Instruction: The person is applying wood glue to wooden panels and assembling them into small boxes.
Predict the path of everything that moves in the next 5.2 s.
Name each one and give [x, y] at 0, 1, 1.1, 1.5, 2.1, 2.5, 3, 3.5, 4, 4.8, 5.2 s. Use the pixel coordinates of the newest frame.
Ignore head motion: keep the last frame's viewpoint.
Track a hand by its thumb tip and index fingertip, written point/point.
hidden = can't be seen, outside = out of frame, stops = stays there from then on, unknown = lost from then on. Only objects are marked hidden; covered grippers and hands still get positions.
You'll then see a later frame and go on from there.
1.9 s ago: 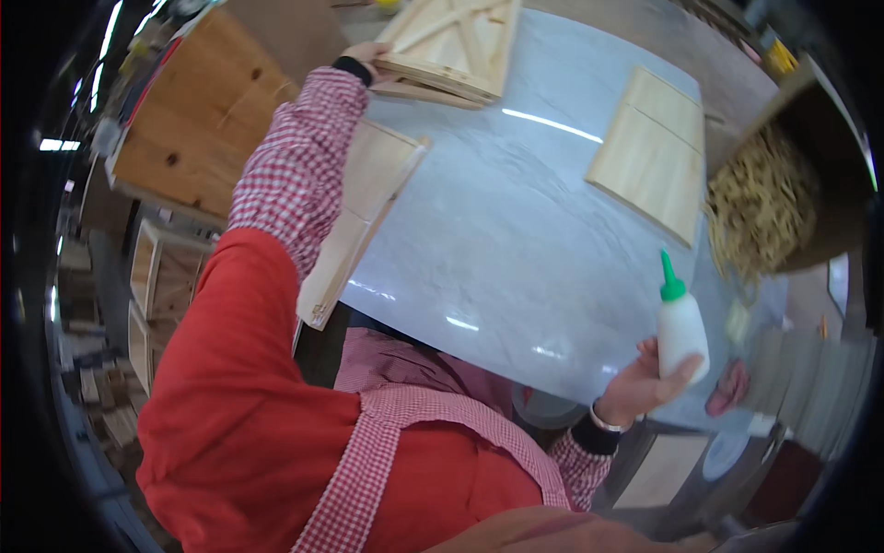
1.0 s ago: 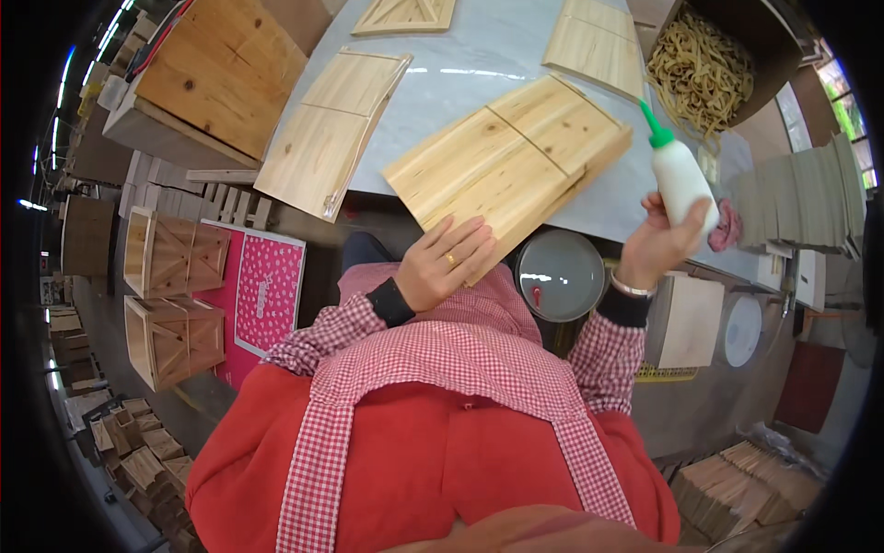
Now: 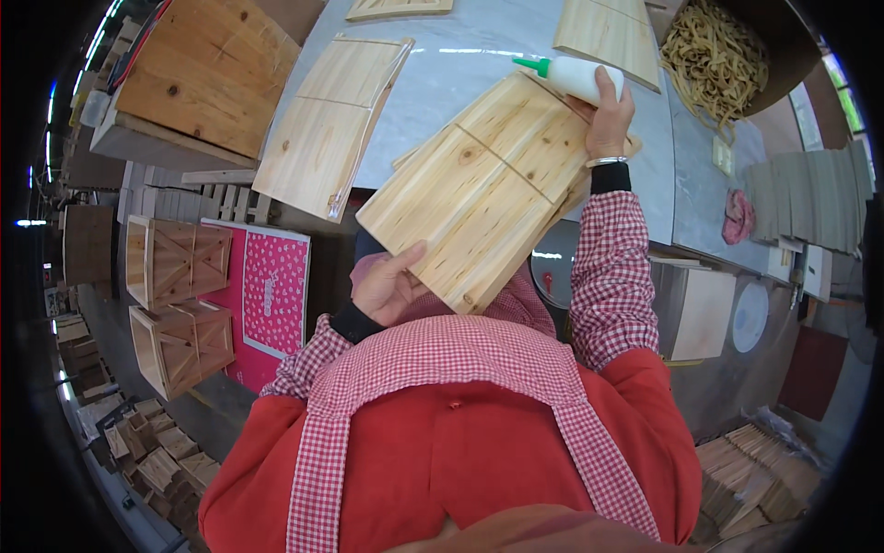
white glue bottle with green nozzle: [577, 77] [638, 142] [641, 149] [528, 142] [620, 219] [661, 194] [659, 163] [637, 209] [601, 233] [699, 129] [685, 121]
grooved pine panel with small knots: [479, 189] [474, 198] [472, 199] [461, 206] [473, 199] [485, 199] [488, 193] [492, 174] [473, 165] [487, 145] [484, 139]
left hand: [422, 247]/[430, 238] [435, 252]/[445, 237] [436, 250]/[445, 237] [445, 245]/[452, 231] [439, 241]/[446, 226] [422, 237]/[433, 221] [416, 234]/[429, 222] [419, 198]/[439, 186] [424, 151]/[439, 135] [399, 183]/[423, 168] [395, 183]/[418, 169]
right hand: [604, 70]/[599, 70] [641, 134]/[664, 141] [643, 140]/[668, 147] [539, 137]/[560, 135] [630, 214]/[648, 212] [685, 198]/[678, 193] [679, 161]/[674, 168] [663, 204]/[658, 200] [630, 233]/[634, 215] [724, 136]/[718, 134] [708, 123]/[704, 122]

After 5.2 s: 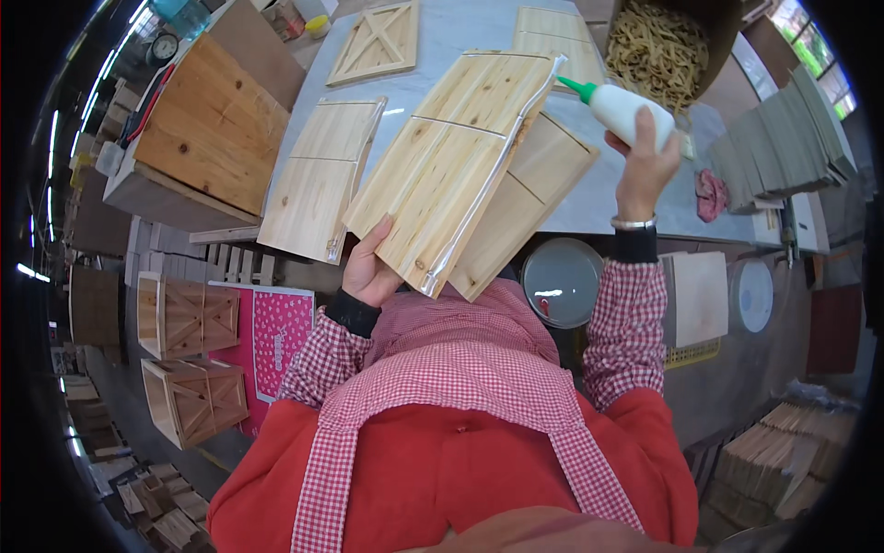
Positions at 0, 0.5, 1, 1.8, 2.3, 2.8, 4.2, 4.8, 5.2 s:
white glue bottle with green nozzle: [627, 115] [657, 172] [615, 166] [563, 188] [610, 161] [577, 116] [632, 200] [562, 268] [562, 274]
grooved pine panel with small knots: [453, 163] [394, 40] [410, 65] stops
grooved pine panel with dark streak: [525, 191] [525, 191] [525, 191] [487, 201] [488, 195] [491, 195] [501, 190] [493, 185] [495, 181]
left hand: [386, 219]/[406, 207] [380, 59]/[381, 60] [378, 75]/[393, 82] [435, 247]/[456, 251] [447, 248]/[463, 246] [445, 252]/[457, 249] [439, 230]/[449, 223] [452, 206]/[463, 199] [452, 210]/[463, 200]
right hand: [645, 109]/[646, 111] [684, 182]/[676, 174] [640, 170]/[630, 168] [565, 181]/[589, 182] [624, 154]/[625, 162] [579, 108]/[602, 120] [647, 193]/[642, 199] [576, 259]/[585, 252] [570, 271]/[581, 263]

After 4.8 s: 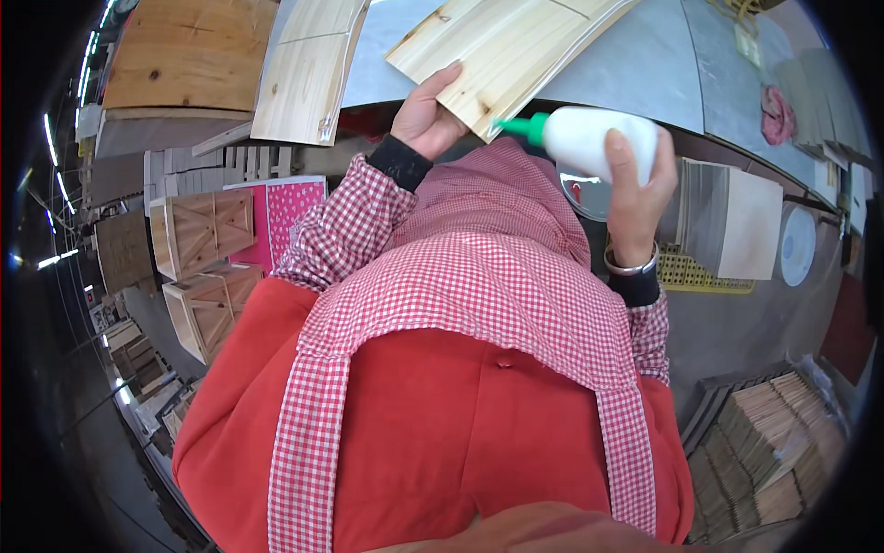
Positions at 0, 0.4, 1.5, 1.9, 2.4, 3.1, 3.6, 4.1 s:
white glue bottle with green nozzle: [594, 142] [594, 150] [764, 93] [778, 115] stops
grooved pine panel with dark streak: [508, 41] [512, 37] [472, 6] outside outside outside [257, 16] [402, 9]
plain grooved pine panel: outside outside outside outside outside hidden [619, 35] [601, 56]
left hand: [457, 66]/[475, 60] [458, 71]/[475, 62] [395, 89]/[421, 75] [363, 78]/[390, 60] [351, 73]/[373, 54] [296, 31]/outside [221, 120]/[243, 52] [436, 101]/[415, 75]
right hand: [613, 134]/[626, 129] [604, 149]/[620, 141] [761, 103]/[775, 119] outside outside unknown

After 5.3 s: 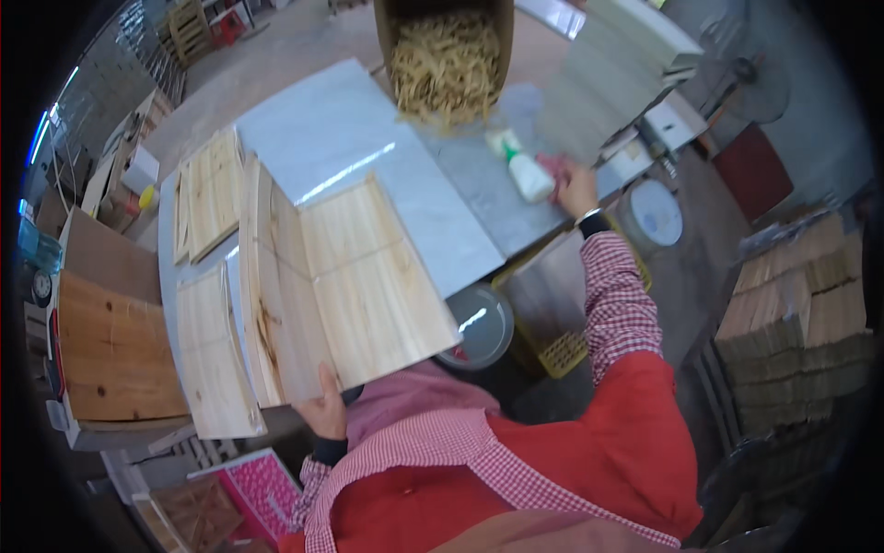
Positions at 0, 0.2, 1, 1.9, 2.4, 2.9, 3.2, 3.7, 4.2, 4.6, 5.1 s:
grooved pine panel with dark streak: [280, 283] [279, 284] [283, 277] [303, 279] [278, 267] [269, 289] [274, 295] [272, 300] [273, 299] [270, 301] [278, 297]
small square plywood board: [646, 24] [646, 24] [624, 10] hidden hidden [532, 86] [349, 235] [362, 216] [315, 173] stops
left hand: [320, 367]/[307, 361] [322, 366]/[318, 364] [329, 361]/[320, 356] [338, 352]/[331, 350] [329, 336]/[309, 318] [318, 356]/[310, 349] [322, 355]/[316, 349] [320, 360]/[312, 352] [321, 361]/[313, 352] [320, 364]/[311, 355] [328, 367]/[317, 356]
right hand: [561, 171]/[562, 160] [554, 144]/[561, 145] [645, 29]/[650, 31] outside unknown

